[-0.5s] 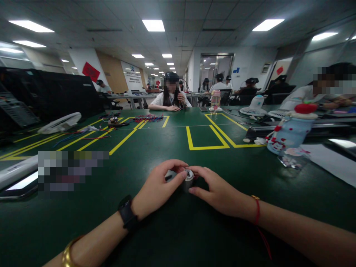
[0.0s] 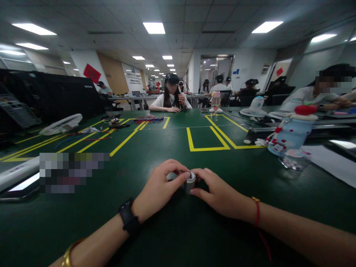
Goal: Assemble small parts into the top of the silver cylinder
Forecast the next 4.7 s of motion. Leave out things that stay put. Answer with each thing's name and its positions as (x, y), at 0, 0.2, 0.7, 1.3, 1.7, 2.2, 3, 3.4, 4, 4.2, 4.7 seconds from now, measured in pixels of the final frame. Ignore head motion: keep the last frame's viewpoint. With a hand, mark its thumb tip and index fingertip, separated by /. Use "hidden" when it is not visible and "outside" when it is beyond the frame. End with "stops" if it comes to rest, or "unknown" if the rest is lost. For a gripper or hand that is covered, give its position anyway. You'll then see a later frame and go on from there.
tiny metal ring part: (190, 174) (188, 170) (182, 181) (181, 186) (179, 186) (180, 187) (180, 187) (180, 183) (192, 172) stops
left hand: (189, 173)/(191, 175) (186, 170)/(189, 172) (181, 179)/(184, 181) (181, 187)/(183, 188) (177, 188)/(183, 186) (178, 192)/(181, 185) (179, 189)/(181, 187) (178, 183)/(181, 182) (188, 171)/(196, 169) (189, 172)/(196, 170) (174, 167)/(177, 170)

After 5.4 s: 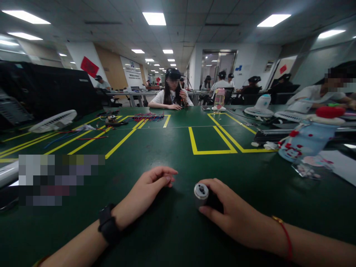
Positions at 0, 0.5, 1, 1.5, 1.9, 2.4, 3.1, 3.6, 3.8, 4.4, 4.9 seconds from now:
tiny metal ring part: (201, 188) (201, 188) (197, 181) (186, 196) (186, 200) (185, 203) (185, 203) (185, 202) (186, 192) (199, 186) (200, 188)
left hand: (172, 175)/(177, 173) (196, 187)/(201, 183) (195, 183)/(198, 183) (184, 195)/(189, 196) (185, 202)/(189, 200) (173, 175)/(178, 177) (172, 199)/(177, 199) (186, 206)/(186, 201) (187, 194)/(188, 193) (196, 187)/(203, 180) (190, 186)/(203, 177)

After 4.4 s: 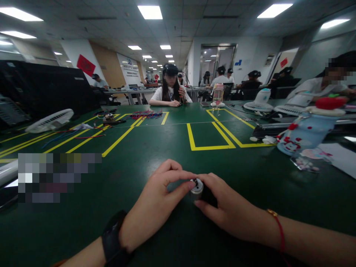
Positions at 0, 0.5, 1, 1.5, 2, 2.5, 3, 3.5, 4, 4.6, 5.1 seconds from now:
tiny metal ring part: (195, 181) (196, 183) (196, 183) (196, 183) (197, 182) (185, 179) (185, 196) (182, 198) (182, 198) (182, 198) (183, 191)
left hand: (192, 182)/(199, 175) (185, 181)/(199, 172) (170, 177)/(177, 178) (185, 182)/(192, 178) (194, 181)/(199, 182) (183, 179)/(186, 179) (184, 195)/(188, 196) (180, 191)/(186, 189) (169, 173)/(174, 177) (176, 199)/(182, 195) (182, 192)/(185, 192)

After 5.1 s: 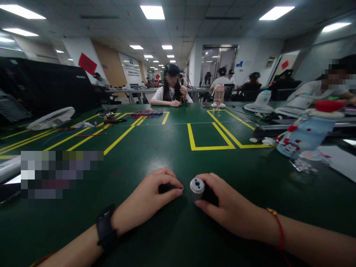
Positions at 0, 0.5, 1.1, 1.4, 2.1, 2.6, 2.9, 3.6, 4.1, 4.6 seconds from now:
tiny metal ring part: (183, 190) (194, 180) (195, 183) (195, 183) (195, 183) (195, 183) (196, 182) (182, 190) (183, 195) (181, 198)
left hand: (182, 190)/(185, 191) (190, 181)/(197, 180) (186, 181)/(198, 179) (174, 176)/(181, 178) (177, 182)/(185, 178) (189, 182)/(200, 178) (192, 182)/(197, 186) (181, 190)/(184, 192) (181, 195)/(186, 195) (180, 197)/(183, 200)

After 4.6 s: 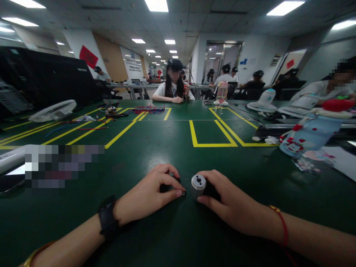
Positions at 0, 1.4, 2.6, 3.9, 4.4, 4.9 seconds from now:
tiny metal ring part: (184, 193) (181, 194) (199, 177) stops
left hand: (182, 192)/(185, 194) (174, 200)/(183, 183) (195, 177)/(205, 174) (172, 163)/(177, 164) (169, 160)/(174, 160) (167, 159)/(172, 158)

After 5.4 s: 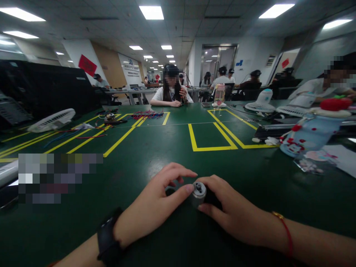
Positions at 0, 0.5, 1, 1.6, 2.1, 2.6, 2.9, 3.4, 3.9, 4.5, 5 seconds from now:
tiny metal ring part: (199, 186) (199, 186) (184, 196) (182, 206) (182, 206) (182, 206) (186, 204) (196, 183) (199, 188) stops
left hand: (192, 186)/(197, 178) (197, 183)/(200, 186) (182, 195)/(187, 195) (170, 176)/(177, 175) (161, 167)/(165, 163) (177, 207)/(182, 199) (186, 207)/(188, 203) (193, 183)/(200, 178) (196, 186)/(207, 183) (173, 170)/(180, 175) (186, 187)/(194, 184)

